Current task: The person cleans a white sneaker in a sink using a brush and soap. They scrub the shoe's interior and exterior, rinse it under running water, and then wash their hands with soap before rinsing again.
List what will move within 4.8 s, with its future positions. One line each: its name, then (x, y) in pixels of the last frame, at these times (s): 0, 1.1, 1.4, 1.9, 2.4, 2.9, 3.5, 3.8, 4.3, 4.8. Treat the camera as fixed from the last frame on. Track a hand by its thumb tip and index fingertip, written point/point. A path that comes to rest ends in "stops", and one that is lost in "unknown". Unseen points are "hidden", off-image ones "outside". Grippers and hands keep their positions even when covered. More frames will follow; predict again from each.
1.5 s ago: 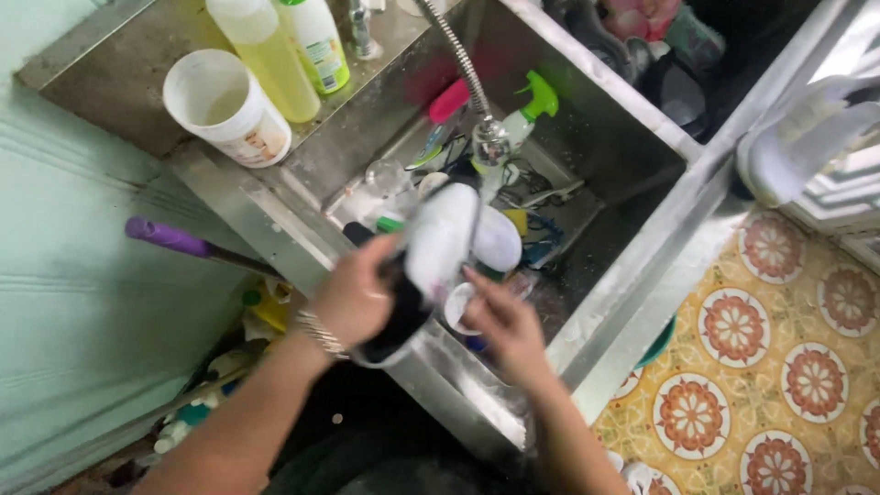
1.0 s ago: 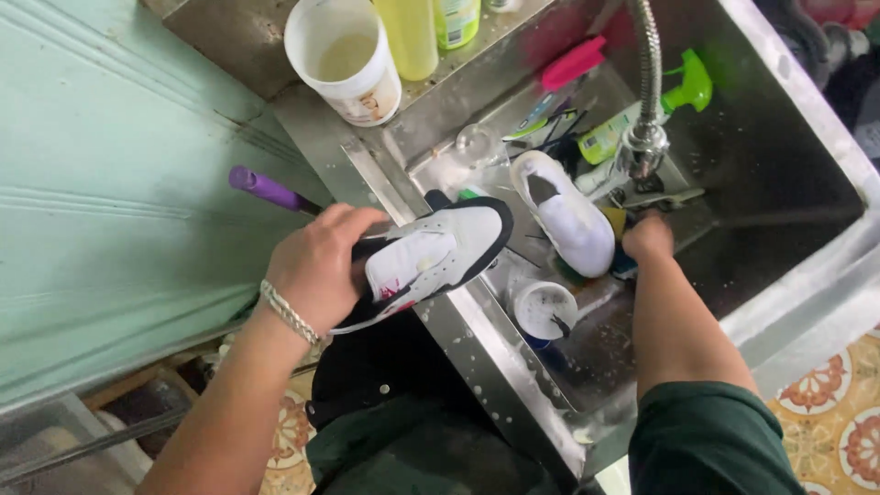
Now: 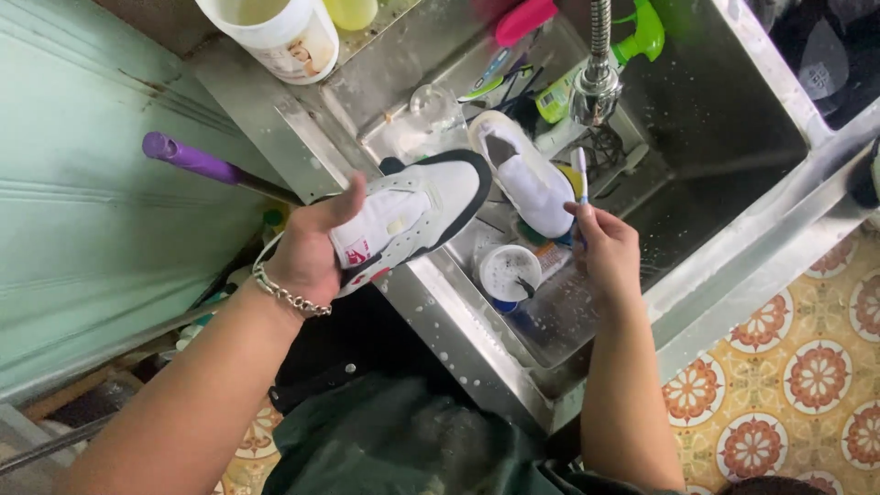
white and black sneaker with red swoosh: (392, 224) (404, 211) (408, 210) (408, 212) (401, 211) (403, 216) (412, 220) (398, 217) (390, 216) (397, 208)
blue and white toothbrush: (582, 197) (549, 173) (550, 166) (546, 165) (611, 183) outside outside outside (469, 63) (488, 239)
left hand: (367, 184)/(417, 191) (369, 173)/(422, 171) (372, 157)/(442, 169) (362, 179)/(424, 193) (364, 169)/(424, 190) (381, 149)/(458, 192) (393, 145)/(454, 188) (375, 141)/(451, 201) (361, 137)/(442, 172) (354, 139)/(436, 198)
right hand: (583, 206)/(566, 207) (485, 202)/(525, 183) (483, 203)/(521, 177) (485, 199)/(520, 182) (592, 188)/(574, 190) (362, 8)/outside outside outside (483, 109)/(477, 62) (488, 286)/(497, 255)

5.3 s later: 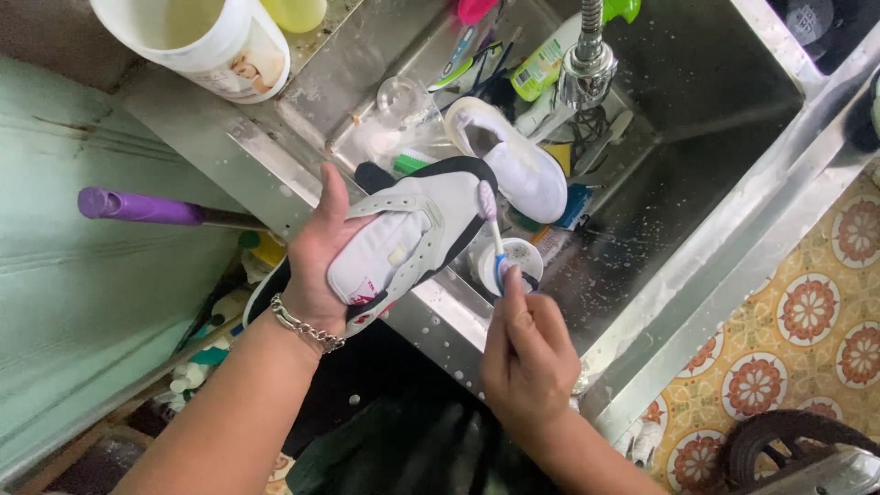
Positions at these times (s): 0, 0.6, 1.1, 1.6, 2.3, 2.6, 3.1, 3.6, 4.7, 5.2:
white and black sneaker with red swoosh: (392, 241) (391, 242) (392, 241) (389, 240) (385, 240) (375, 255) (356, 274) (351, 269) stops
blue and white toothbrush: (499, 253) (485, 262) (468, 271) (489, 256) outside outside outside (489, 199) (497, 187) (455, 128)
left hand: (327, 175)/(409, 205) (327, 170)/(426, 197) (328, 169)/(421, 199) (326, 169)/(438, 188) (348, 135)/(427, 176) (314, 155)/(414, 166) (298, 199)/(395, 177) (290, 232)/(349, 189) (282, 235)/(346, 192) (263, 237)/(370, 179)
right hand: (502, 301)/(513, 271) (490, 312)/(496, 278) (480, 328)/(482, 288) (496, 314)/(501, 274) (274, 6)/(270, 5) outside outside (482, 267)/(473, 243) (505, 231)/(486, 217) (458, 118)/(431, 134)

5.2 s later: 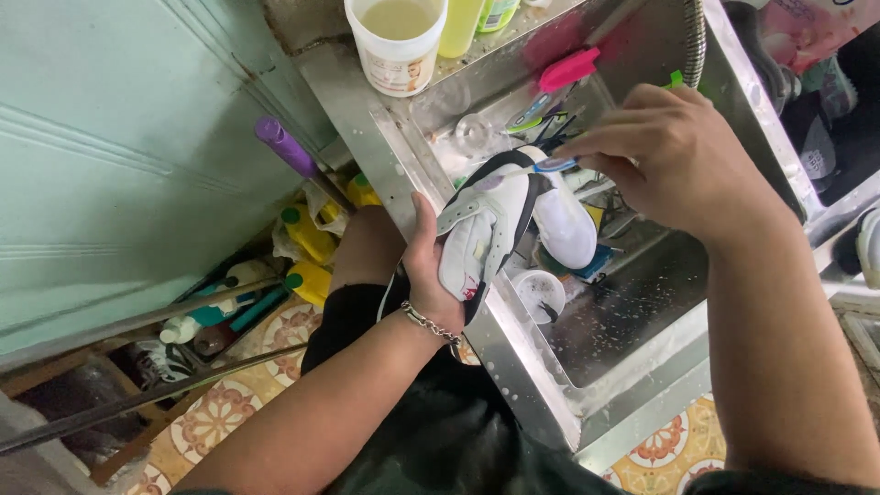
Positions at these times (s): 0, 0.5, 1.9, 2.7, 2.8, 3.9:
white and black sneaker with red swoosh: (478, 237) (478, 236) (481, 243) (764, 351) (777, 354) (788, 346)
blue and white toothbrush: (545, 166) (557, 164) (549, 248) (508, 250) stops
all-white sneaker with yellow and black sole: (561, 217) (561, 217) (561, 217) (561, 217) (561, 217) (595, 220)
left hand: (414, 196)/(487, 182) (413, 198)/(471, 184) (417, 203)/(477, 188) (744, 429)/(745, 407) (665, 322)/(662, 331) (559, 218)/(557, 223)
right hand: (583, 153)/(562, 158) (593, 156)/(579, 157) (571, 295)/(579, 273) (702, 403)/(728, 375) (731, 402)/(752, 381) (590, 259)/(670, 223)

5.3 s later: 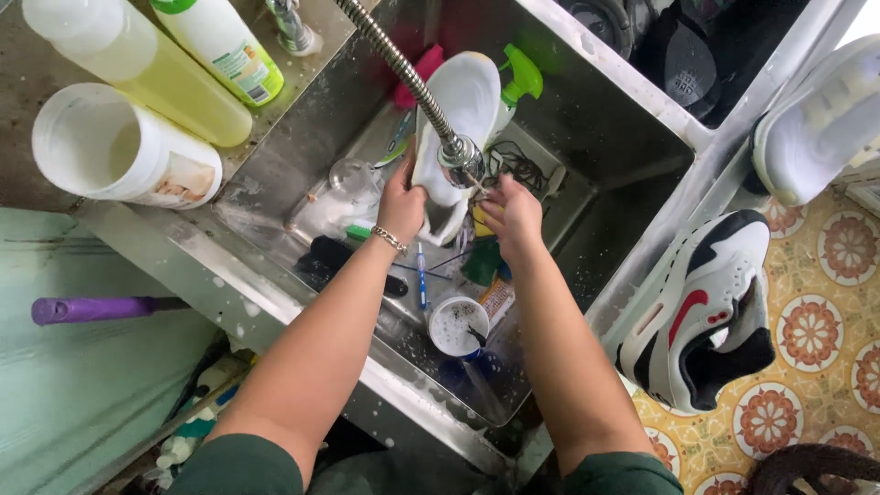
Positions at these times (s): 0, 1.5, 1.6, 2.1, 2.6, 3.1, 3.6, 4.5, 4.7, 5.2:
all-white sneaker with yellow and black sole: (454, 138) (472, 162) (484, 160) (491, 167) (481, 168) (494, 170) (477, 189) (523, 275) (514, 282) (515, 161)
white shoelace: (477, 186) (483, 274) stops
left hand: (422, 195)/(415, 141) (436, 199)/(432, 161) (446, 203)/(455, 175) (450, 218)/(463, 196) (444, 199)/(450, 184) (441, 223)/(460, 185) (443, 199)/(452, 201) (504, 218)/(517, 194) (502, 211)/(520, 216) (447, 207)/(440, 216)
right hand: (510, 177)/(505, 182) (511, 275)/(510, 228) (481, 264)/(515, 206) (500, 204)/(497, 190) (484, 214)/(481, 208) (471, 237)/(476, 207) (478, 216)/(484, 216) (525, 243)/(563, 232) (520, 266)/(551, 254) (460, 201)/(486, 189)

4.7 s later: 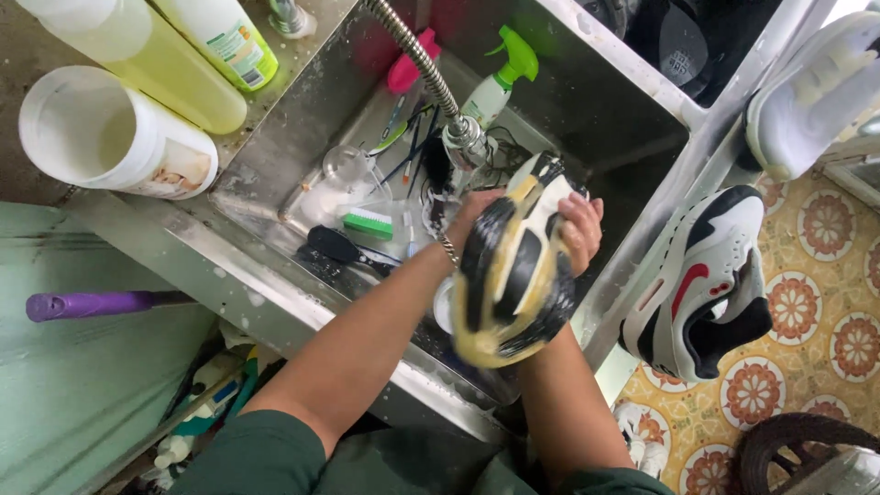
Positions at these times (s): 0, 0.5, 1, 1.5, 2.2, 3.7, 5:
all-white sneaker with yellow and black sole: (517, 261) (515, 141) (453, 142) (466, 174) (439, 201) stops
white shoelace: (485, 253) (485, 253) (452, 248) (482, 216) (474, 243) (450, 344) (438, 256)
left hand: (503, 191)/(521, 195) (449, 188)/(441, 198) (415, 168)/(394, 185) (444, 188)/(447, 156) (470, 248)/(478, 226) (424, 252)/(485, 223) (417, 194)/(425, 234)
right hand: (526, 242)/(557, 229) (463, 181)/(487, 169) (462, 262)/(465, 234) (482, 224)/(481, 212) (446, 287)/(445, 204) (450, 382)/(472, 298) (503, 158)/(520, 144)

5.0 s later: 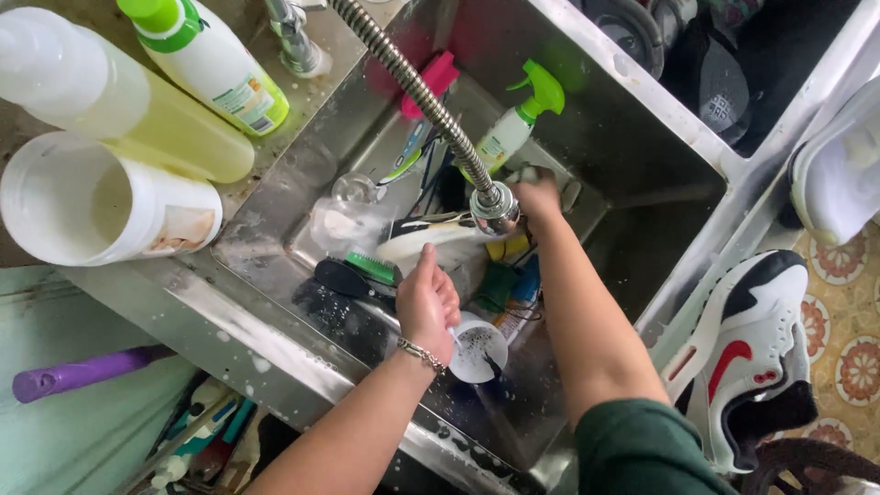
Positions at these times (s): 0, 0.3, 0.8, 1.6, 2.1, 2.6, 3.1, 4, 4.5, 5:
white shoelace: (451, 330) (454, 309) (467, 335) outside outside outside outside outside outside outside
small white bottle with black cap: (528, 176) (557, 196) (512, 310) (525, 477) outside outside outside outside outside outside
left hand: (427, 244)/(434, 291) (449, 248)/(459, 277) (486, 298)/(483, 295) (462, 486)/(478, 450) (415, 453)/(516, 442) outside outside outside outside outside
right hand: (513, 188)/(532, 173) (573, 196)/(587, 196) (551, 322)/(599, 295) (617, 462)/(579, 416) outside outside outside outside outside outside

